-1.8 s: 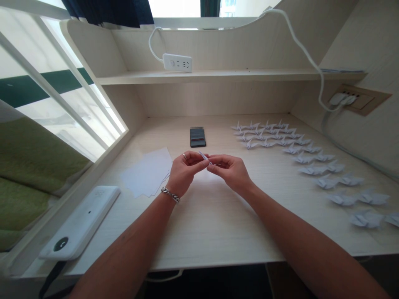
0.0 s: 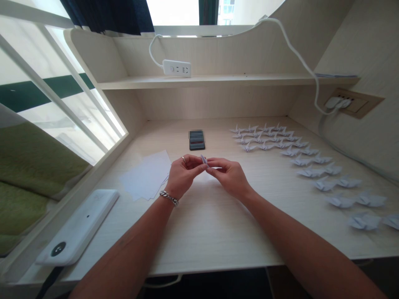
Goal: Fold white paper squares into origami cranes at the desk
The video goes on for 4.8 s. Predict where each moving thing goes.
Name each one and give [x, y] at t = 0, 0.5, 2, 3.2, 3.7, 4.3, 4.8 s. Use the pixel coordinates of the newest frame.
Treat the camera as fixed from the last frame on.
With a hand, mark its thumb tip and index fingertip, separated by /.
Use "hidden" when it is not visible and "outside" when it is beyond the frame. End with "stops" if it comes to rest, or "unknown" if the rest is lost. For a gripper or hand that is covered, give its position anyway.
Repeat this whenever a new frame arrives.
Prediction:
partly folded white origami paper: [204, 161] [207, 163] [211, 173] stops
left hand: [209, 166]/[204, 163] [210, 168]/[205, 166] [211, 171]/[209, 165] [212, 174]/[210, 160] [213, 175]/[211, 163] [214, 175]/[211, 165] [213, 172]/[207, 163]
right hand: [207, 169]/[204, 164] [209, 170]/[205, 170] [209, 164]/[211, 163] [210, 165]/[214, 163] [209, 168]/[212, 163] [209, 171]/[213, 163] [208, 170]/[210, 164]

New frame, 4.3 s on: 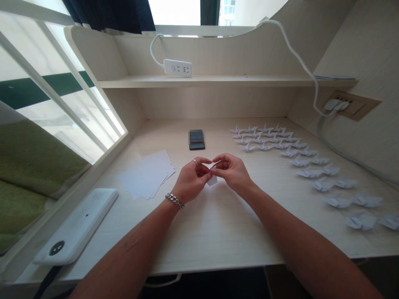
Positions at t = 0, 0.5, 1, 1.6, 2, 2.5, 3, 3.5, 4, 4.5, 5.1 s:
partly folded white origami paper: [212, 175] [210, 175] [209, 176] [206, 171] [207, 167] [204, 170] [204, 173] [206, 170] [204, 169] [207, 166] [207, 168]
left hand: [214, 175]/[211, 165] [213, 173]/[208, 163] [210, 167]/[208, 171] [208, 166]/[206, 169] [209, 167]/[207, 172] [204, 162]/[200, 168] [204, 160]/[201, 170] [210, 164]/[203, 174] [198, 153]/[198, 161] [209, 166]/[204, 163] [208, 162]/[205, 162]
right hand: [209, 171]/[213, 163] [208, 170]/[210, 164] [206, 173]/[210, 167] [205, 172]/[209, 178] [204, 174]/[209, 180] [201, 177]/[209, 183] [203, 171]/[209, 177] [202, 173]/[207, 180] [203, 176]/[207, 183] [207, 167]/[207, 168] [207, 167]/[205, 161]

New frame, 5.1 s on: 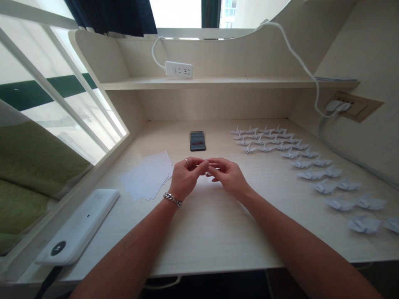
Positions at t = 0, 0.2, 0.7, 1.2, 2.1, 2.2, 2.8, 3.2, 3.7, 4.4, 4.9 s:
partly folded white origami paper: [208, 169] [207, 169] [207, 169] [207, 166] [213, 167] [214, 166] [217, 164] [215, 168] [215, 166] [215, 170] [214, 172]
left hand: [209, 163]/[206, 163] [209, 164]/[207, 164] [209, 163]/[206, 165] [208, 162]/[206, 164] [212, 167]/[210, 168] [212, 168]/[210, 168] [211, 171]/[209, 173] [216, 172]/[211, 179] [214, 171]/[210, 181] [215, 185]/[207, 192] [214, 173]/[209, 178]
right hand: [207, 168]/[206, 162] [207, 169]/[205, 161] [206, 169]/[205, 161] [208, 167]/[206, 160] [214, 160]/[210, 162] [217, 157]/[213, 160] [222, 154]/[219, 157] [216, 158]/[213, 163] [211, 167]/[212, 164] [211, 167]/[215, 163] [212, 170]/[212, 163]

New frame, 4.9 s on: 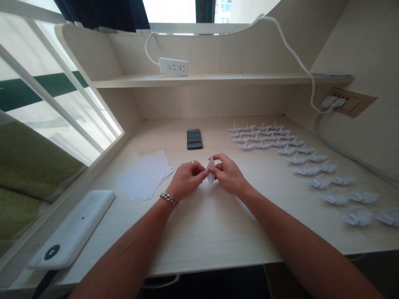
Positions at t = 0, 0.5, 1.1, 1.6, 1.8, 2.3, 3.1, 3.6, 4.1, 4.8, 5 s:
left hand: [210, 171]/[206, 176] [207, 168]/[204, 174] [206, 166]/[203, 171] [207, 168]/[204, 175] [208, 168]/[206, 177] [209, 170]/[207, 178] [205, 162]/[206, 163] [206, 166]/[200, 164] [209, 167]/[200, 164] [211, 170]/[203, 168] [211, 174]/[203, 170]
right hand: [209, 168]/[209, 161] [206, 169]/[211, 160] [207, 167]/[210, 160] [207, 166]/[209, 160] [208, 167]/[212, 160] [208, 166]/[212, 159] [210, 170]/[210, 162] [207, 165]/[210, 165] [210, 159]/[208, 165] [208, 161]/[208, 165] [207, 163]/[208, 165]

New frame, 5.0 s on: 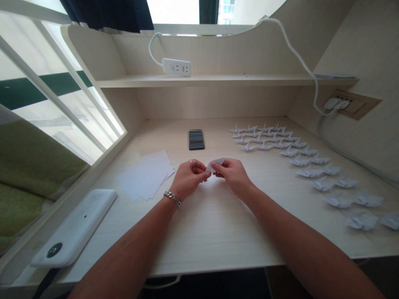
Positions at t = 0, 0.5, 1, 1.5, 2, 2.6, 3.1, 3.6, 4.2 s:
partly folded white origami paper: [214, 164] [218, 163] [216, 163] [210, 167] [211, 163] [204, 165] [204, 169] [206, 171] [203, 167]
left hand: [213, 175]/[205, 171] [213, 167]/[212, 173] [213, 169]/[210, 176] [211, 166]/[208, 170] [212, 168]/[209, 173] [210, 167]/[205, 167] [210, 168]/[207, 168] [207, 162]/[206, 170] [209, 170]/[204, 168]

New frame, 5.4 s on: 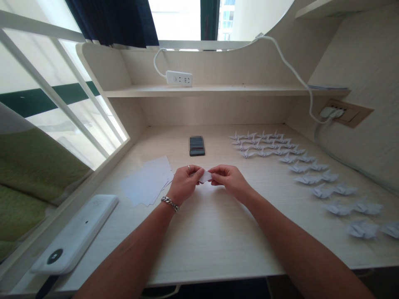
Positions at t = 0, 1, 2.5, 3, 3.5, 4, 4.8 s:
left hand: [207, 170]/[206, 174] [209, 173]/[206, 166] [211, 175]/[208, 175] [211, 174]/[209, 175] [211, 175]/[209, 175] [210, 177]/[209, 177] [210, 179]/[209, 177]

